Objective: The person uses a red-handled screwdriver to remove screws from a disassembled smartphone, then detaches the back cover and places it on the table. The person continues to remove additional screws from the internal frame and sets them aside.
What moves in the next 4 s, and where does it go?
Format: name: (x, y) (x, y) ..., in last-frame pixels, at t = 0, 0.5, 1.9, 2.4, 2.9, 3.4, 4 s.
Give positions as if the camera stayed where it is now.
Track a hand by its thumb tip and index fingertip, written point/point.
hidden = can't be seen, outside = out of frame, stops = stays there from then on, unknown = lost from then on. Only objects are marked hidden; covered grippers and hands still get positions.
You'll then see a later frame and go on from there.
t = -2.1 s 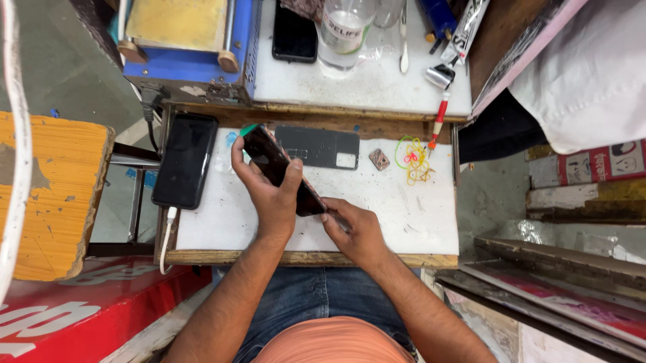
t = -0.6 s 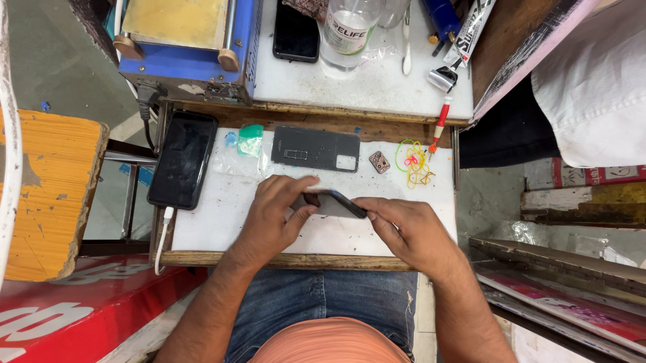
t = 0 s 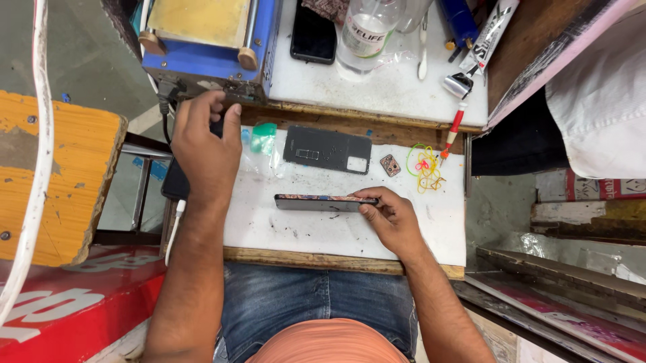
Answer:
black smartphone body: (323, 205) (319, 206) (276, 205) (289, 196) (301, 185) (296, 182) (294, 191)
phone mid-frame with patterned rim: (323, 198) (320, 199) (277, 199) (290, 185) (304, 171) (299, 168) (295, 184)
left hand: (237, 110)/(221, 97) (235, 91)/(224, 88) (349, 208)/(358, 197) (361, 207)/(366, 192) (370, 198)/(373, 190) (371, 193)/(372, 189) (358, 215)/(364, 207)
right hand: (360, 208)/(358, 197) (356, 209)/(351, 198) (350, 212)/(348, 200) (357, 203)/(353, 192) (363, 196)/(357, 183) (364, 198)/(361, 190) (379, 217)/(367, 203)

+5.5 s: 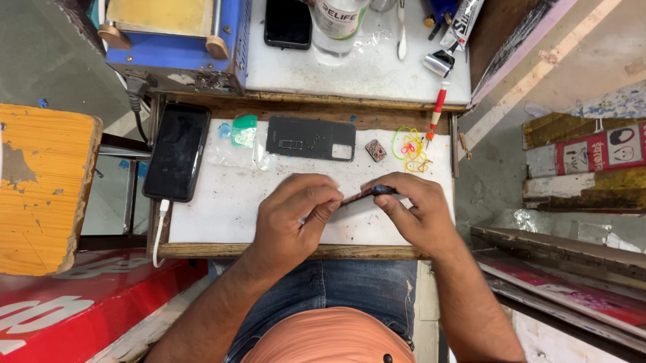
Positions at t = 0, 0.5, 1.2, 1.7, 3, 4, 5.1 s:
black smartphone body: (355, 198) (348, 199) (361, 200) (365, 200) (359, 200) (365, 203) (374, 196)
phone mid-frame with patterned rim: (357, 196) (351, 194) (363, 193) (367, 181) (366, 181) (372, 184) (376, 190)
left hand: (339, 204)/(338, 195) (339, 199)/(326, 179) (347, 199)/(350, 185) (351, 193)/(356, 176) (344, 187)/(354, 176) (356, 186)/(361, 173) (356, 201)/(354, 182)
right hand: (375, 198)/(371, 186) (360, 198)/(355, 190) (377, 191)/(366, 186) (377, 180)/(368, 177) (374, 181)/(368, 177) (381, 191)/(376, 179) (352, 198)/(357, 188)

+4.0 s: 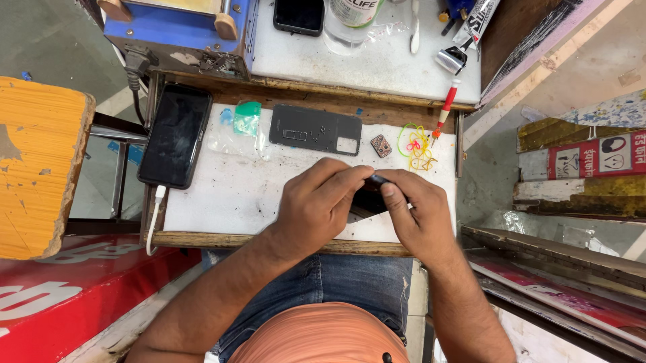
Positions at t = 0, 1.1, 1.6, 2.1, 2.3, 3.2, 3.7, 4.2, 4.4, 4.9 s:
black smartphone body: (367, 199) (376, 192) (374, 200) (374, 203) (374, 204) (350, 201) (326, 176) (322, 225) (312, 197) (287, 180)
phone mid-frame with patterned rim: (376, 179) (378, 186) hidden hidden hidden (354, 181) (328, 161) (331, 225) (314, 188) (290, 169)
left hand: (360, 181)/(366, 168) (359, 196)/(359, 177) (361, 199)/(366, 180) (355, 200)/(363, 190) (353, 197)/(362, 189) (325, 170)/(325, 169) (251, 116)/(255, 123) (311, 169)/(307, 182) (287, 140)/(281, 163) (253, 124)/(248, 149)
right hand: (383, 188)/(378, 175) (353, 193)/(358, 183) (385, 188)/(366, 180) (383, 199)/(380, 193) (381, 197)/(374, 191) (386, 196)/(370, 183) (381, 194)/(377, 179) (342, 212)/(335, 201) (355, 195)/(343, 184) (351, 200)/(353, 202)

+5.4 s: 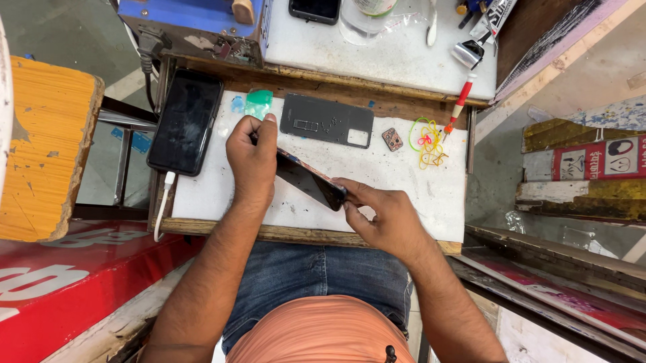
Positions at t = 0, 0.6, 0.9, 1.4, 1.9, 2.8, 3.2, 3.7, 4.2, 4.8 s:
black smartphone body: (301, 177) (310, 182) (310, 184) (315, 189) (341, 202) (333, 154) (341, 161) (348, 167) (348, 168) (345, 181)
phone mid-frame with patterned rim: (305, 167) (313, 173) (313, 173) (318, 178) (345, 196) (341, 121) (353, 134) (366, 153) (352, 149) (356, 171)
left hand: (272, 119)/(266, 144) (285, 126)/(278, 148) (283, 127)/(277, 148) (283, 133)/(279, 147) (330, 159)/(322, 167) (347, 194)/(307, 122) (348, 199)/(316, 128) (339, 192)/(325, 138) (315, 179)/(336, 144) (316, 173)/(353, 162)
right hand: (349, 207)/(339, 177) (352, 212)/(342, 186) (351, 209)/(344, 188) (356, 207)/(348, 200) (365, 216)/(345, 190) (352, 185)/(352, 172) (365, 181)/(368, 146) (383, 179)/(377, 161) (385, 187)/(372, 167) (377, 188)/(367, 174)

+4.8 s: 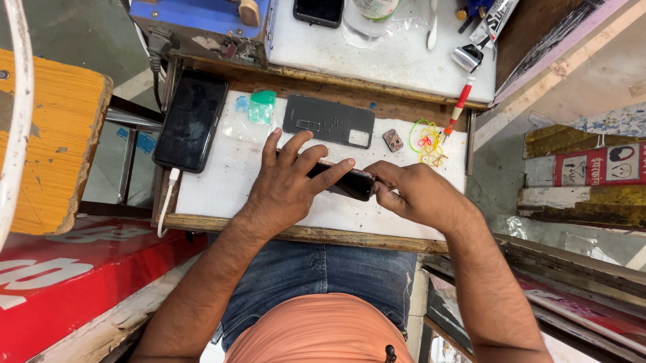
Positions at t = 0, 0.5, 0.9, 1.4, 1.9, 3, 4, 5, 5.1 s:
black smartphone body: (346, 183) (315, 163) (323, 177) (343, 184) (350, 181) (354, 172) (330, 178) stops
phone mid-frame with patterned rim: (356, 172) (319, 155) (329, 172) (349, 184) (352, 180) (345, 172) (327, 180) (333, 188) (335, 180)
left hand: (317, 174)/(353, 164) (301, 177)/(277, 116) (317, 164)/(304, 147) (342, 174)/(333, 153) (346, 189)/(352, 157) (365, 202)/(336, 153) (298, 210)/(296, 176) (289, 184)/(292, 160) (287, 180)/(288, 165)
right hand: (377, 190)/(368, 176) (366, 191)/(359, 170) (363, 201)/(352, 186) (372, 205)/(359, 196) (363, 197)/(356, 183) (375, 196)/(356, 166) (354, 211)/(338, 160) (380, 198)/(386, 167) (384, 188)/(392, 160)

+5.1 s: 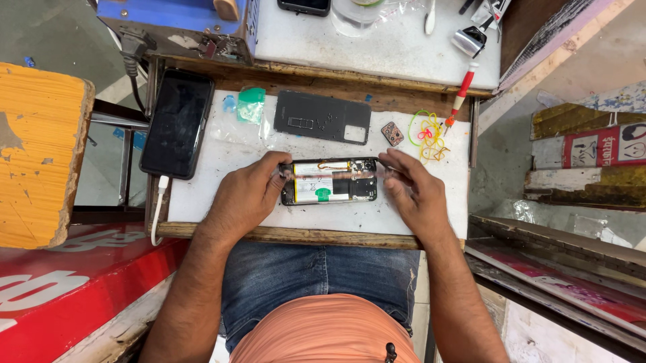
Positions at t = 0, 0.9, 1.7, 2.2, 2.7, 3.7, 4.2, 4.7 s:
phone mid-frame with patterned rim: (334, 174) (341, 147) (337, 143) (336, 146) (331, 153) (326, 145) stops
left hand: (285, 177)/(285, 160) (292, 157)/(288, 150) (291, 156)/(283, 135) (289, 158)/(282, 138) (283, 161)/(278, 141) (284, 153)/(276, 120) (285, 154)/(284, 141) (288, 153)/(287, 143)
right hand: (385, 180)/(393, 150) (387, 182)/(391, 180) (438, 174)/(440, 162) (393, 190)/(388, 179) (418, 186)/(422, 189) (511, 181)/(492, 180) (344, 213)/(356, 196) (347, 196)/(356, 192)

